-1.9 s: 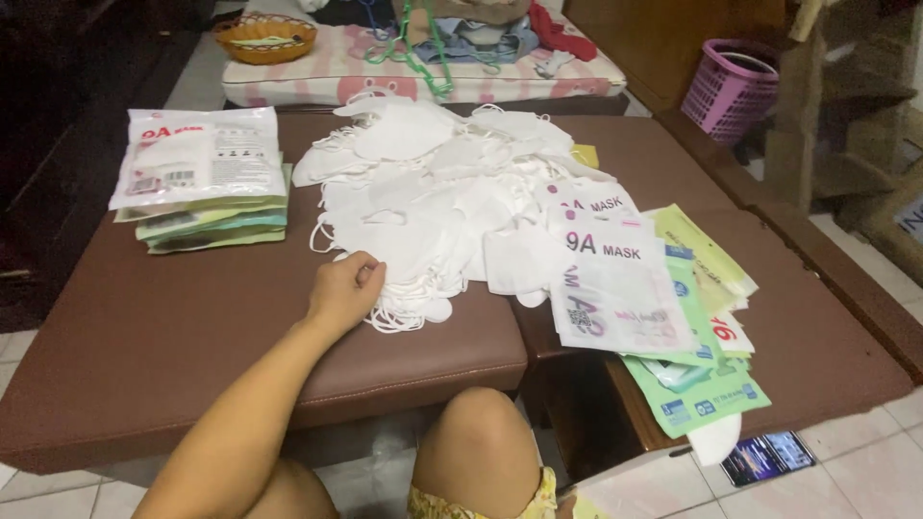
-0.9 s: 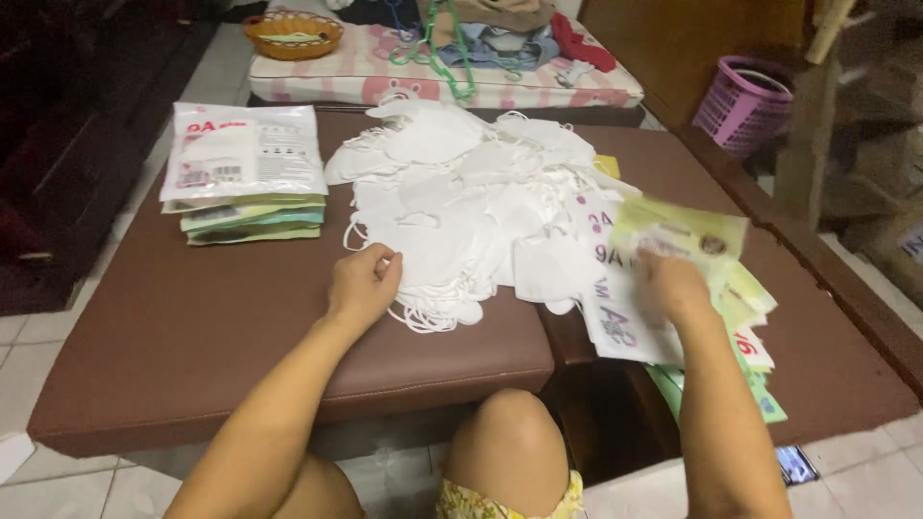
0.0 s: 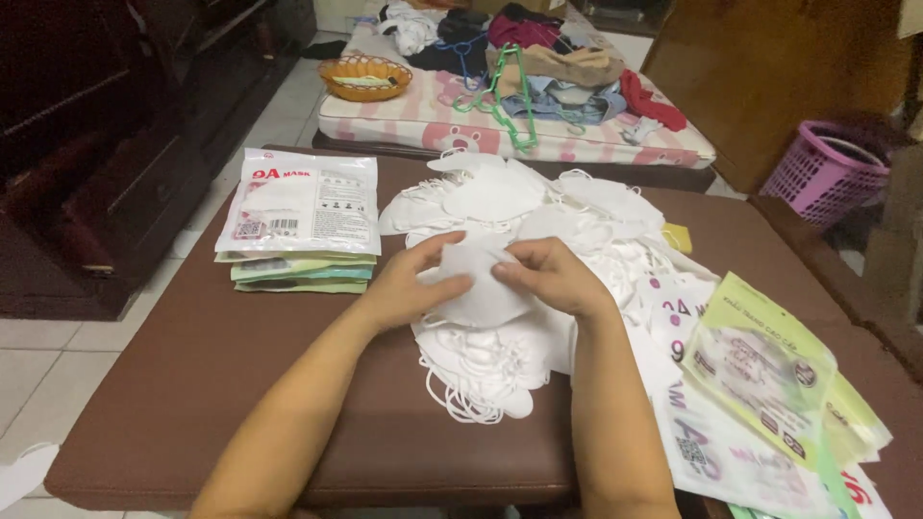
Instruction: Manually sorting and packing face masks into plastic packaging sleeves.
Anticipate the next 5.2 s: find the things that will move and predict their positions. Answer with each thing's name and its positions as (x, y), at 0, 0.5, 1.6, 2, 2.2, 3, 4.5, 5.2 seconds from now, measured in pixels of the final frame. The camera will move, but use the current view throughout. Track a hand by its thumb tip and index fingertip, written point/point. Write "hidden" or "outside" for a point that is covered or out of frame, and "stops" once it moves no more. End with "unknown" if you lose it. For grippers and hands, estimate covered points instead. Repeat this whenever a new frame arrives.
stack of white face masks: (480, 281) (460, 282) (453, 279) (453, 271) (456, 270) (471, 285) (466, 284) (458, 282)
white face mask: hidden hidden (511, 275) (522, 271) (538, 270) (506, 272) hidden hidden
left hand: (471, 288)/(462, 239) (439, 261)/(422, 205) (423, 250)/(442, 243) (422, 248)/(435, 237) (433, 242)/(438, 239) (450, 256)/(462, 265) (443, 250)/(442, 247) (432, 243)/(430, 244)
right hand: (499, 272)/(494, 273) (508, 302)/(516, 276) (523, 285)/(534, 263) (557, 250)/(555, 244) (574, 234)/(567, 223) (536, 242)/(535, 236) (522, 263)/(534, 247) (571, 227)/(571, 218)

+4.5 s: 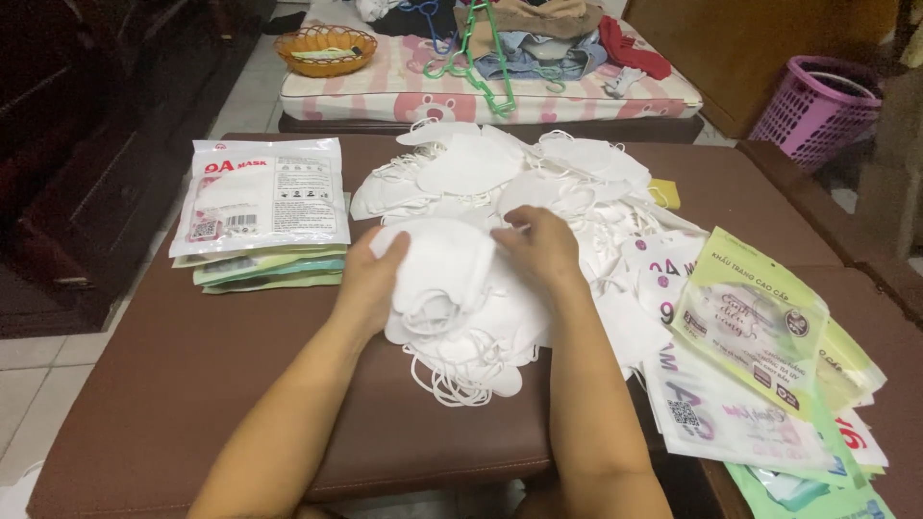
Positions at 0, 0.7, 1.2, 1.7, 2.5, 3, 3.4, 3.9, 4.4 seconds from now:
stack of white face masks: (436, 268) (428, 265) (430, 266) (425, 256) (425, 243) (414, 237) (457, 276) (428, 244) (412, 241)
left hand: (407, 234)/(407, 231) (395, 227)/(395, 228) (409, 239)/(381, 204) (385, 243)/(407, 236) (381, 212)/(387, 216) (386, 214)/(387, 220) (434, 241)/(435, 246) (393, 219)/(393, 223) (385, 216)/(381, 217)
right hand: (495, 239)/(507, 221) (541, 198)/(541, 188) (486, 263)/(490, 247) (524, 237)/(531, 224) (490, 281)/(492, 251) (570, 188)/(570, 177) (473, 225)/(476, 218) (491, 297)/(494, 268) (539, 240)/(538, 231)

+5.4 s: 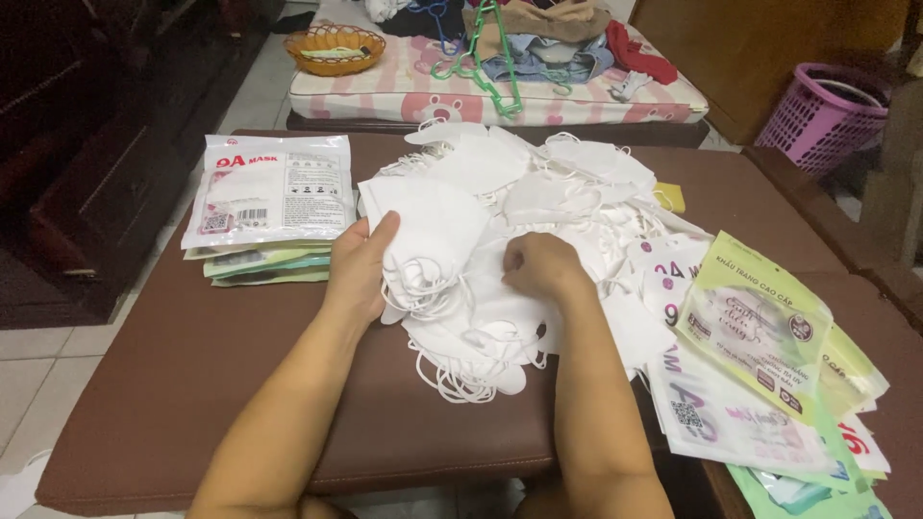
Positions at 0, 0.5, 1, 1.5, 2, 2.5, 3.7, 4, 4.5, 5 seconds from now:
stack of white face masks: (425, 236) (435, 243) (436, 246) (441, 243) (466, 272) (446, 259) (442, 254) (447, 274) (452, 283) (455, 264)
white face mask: hidden (504, 301) (518, 283) (546, 265) hidden hidden hidden hidden hidden hidden
left hand: (393, 213)/(392, 216) (405, 220)/(402, 221) (410, 225)/(407, 224) (416, 225)/(417, 223) (448, 248)/(445, 248) (420, 234)/(418, 235) (416, 226)/(417, 229) (435, 244)/(428, 236) (450, 253)/(456, 256) (433, 234)/(426, 222)
right hand: (509, 283)/(508, 265) (510, 279)/(503, 266) (524, 243)/(518, 232) (546, 239)/(556, 211) (498, 220)/(500, 212) (563, 222)/(562, 216) (609, 319)/(625, 295) (587, 283)/(564, 290) (454, 269)/(484, 185) (548, 222)/(553, 206)

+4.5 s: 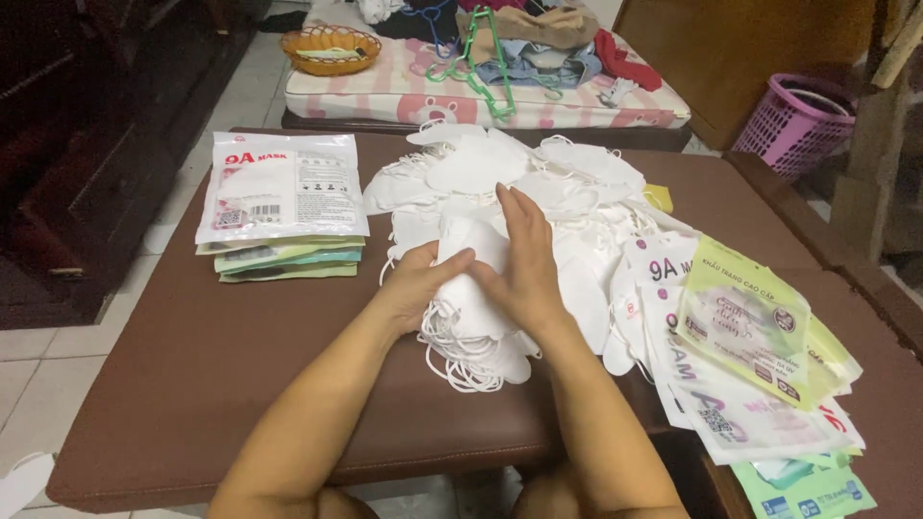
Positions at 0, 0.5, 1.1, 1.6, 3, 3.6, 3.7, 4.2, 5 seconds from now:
stack of white face masks: (466, 277) (468, 259) (452, 248) (445, 245) (451, 259) (458, 279) (458, 278) (468, 286) (470, 287)
white face mask: hidden hidden hidden (524, 258) (536, 229) hidden hidden hidden hidden
left hand: (464, 248)/(467, 252) (448, 230)/(439, 219) (418, 232)/(437, 225) (419, 240)/(430, 225) (429, 252)/(442, 244) (446, 256)/(432, 204) (443, 260)/(444, 221) (444, 238)/(453, 249) (453, 255)/(450, 256)
right hand: (468, 263)/(500, 183) (554, 221)/(560, 205) (492, 275)/(505, 248) (552, 252)/(557, 244) (572, 230)/(568, 220) (545, 274)/(559, 258) (549, 268)/(557, 262) (493, 268)/(498, 261) (581, 241)/(588, 239)

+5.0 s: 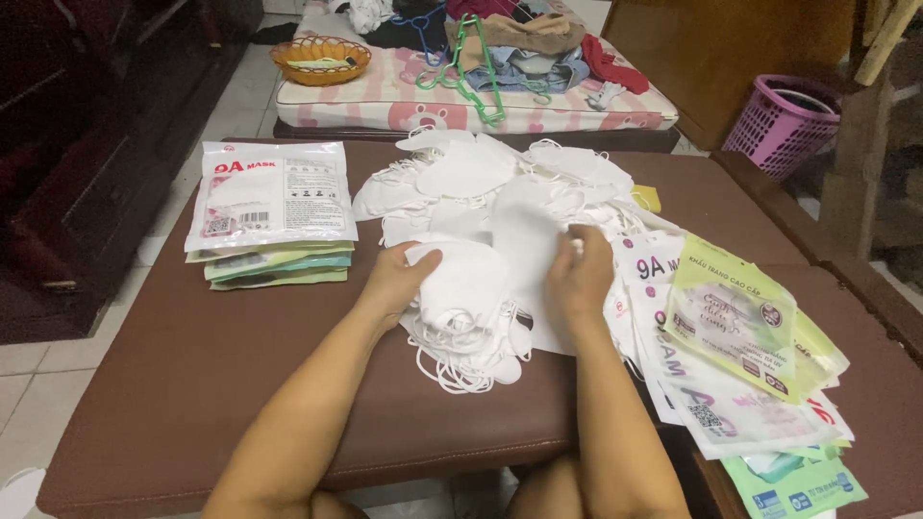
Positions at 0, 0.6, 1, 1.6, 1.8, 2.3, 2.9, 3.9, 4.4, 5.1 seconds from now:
stack of white face masks: (460, 285) (456, 291) (454, 279) (447, 290) (460, 294) (442, 266) (439, 264) (446, 277) (427, 254) (454, 276)
white face mask: (525, 245) (459, 295) hidden hidden hidden hidden hidden hidden hidden hidden
white face mask: hidden hidden (553, 309) (500, 318) hidden hidden hidden hidden hidden hidden
left hand: (442, 254)/(439, 255) (446, 252)/(442, 259) (442, 248)/(439, 244) (456, 251)/(447, 239) (448, 240)/(450, 236) (405, 221)/(408, 223) (418, 231)/(386, 195) (438, 234)/(431, 232) (418, 229)/(399, 218) (434, 232)/(432, 221)
right hand: (569, 238)/(576, 235) (504, 254)/(514, 248) (563, 294)/(572, 272) (492, 290)/(503, 244) (459, 287)/(478, 231) (491, 250)/(506, 222) (501, 292)/(506, 273) (484, 261)/(495, 253) (493, 299)/(498, 273) (489, 265)/(505, 246)

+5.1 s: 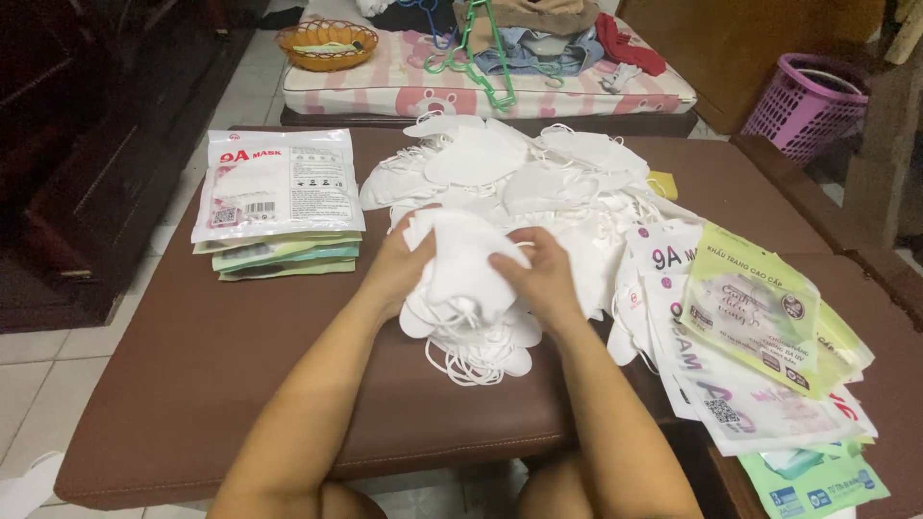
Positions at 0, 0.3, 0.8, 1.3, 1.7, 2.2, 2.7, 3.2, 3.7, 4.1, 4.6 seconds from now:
stack of white face masks: (459, 270) (459, 270) (436, 246) (462, 280) (442, 252) (444, 249) (448, 252) (441, 241) (435, 239) (448, 258) (467, 271)
white face mask: hidden hidden (505, 272) (473, 276) hidden hidden hidden hidden hidden hidden hidden
white face mask: hidden hidden hidden hidden hidden hidden hidden hidden (505, 279) (494, 244) hidden
left hand: (437, 225)/(436, 213) (453, 244)/(432, 206) (416, 217)/(361, 178) (439, 225)/(453, 233) (410, 216)/(409, 216) (415, 215)/(414, 213) (420, 220)/(421, 224) (409, 210)/(406, 208) (399, 206)/(394, 203) (419, 216)/(428, 227) (451, 242)/(447, 243)
right hand: (494, 258)/(511, 238) (495, 250)/(509, 234) (533, 251)/(540, 240) (489, 259)/(495, 254) (501, 281)/(512, 262) (503, 282)/(512, 264) (575, 223)/(574, 222) (504, 270)/(517, 249) (530, 258)/(530, 250) (540, 237)/(543, 232) (522, 287)/(521, 259)

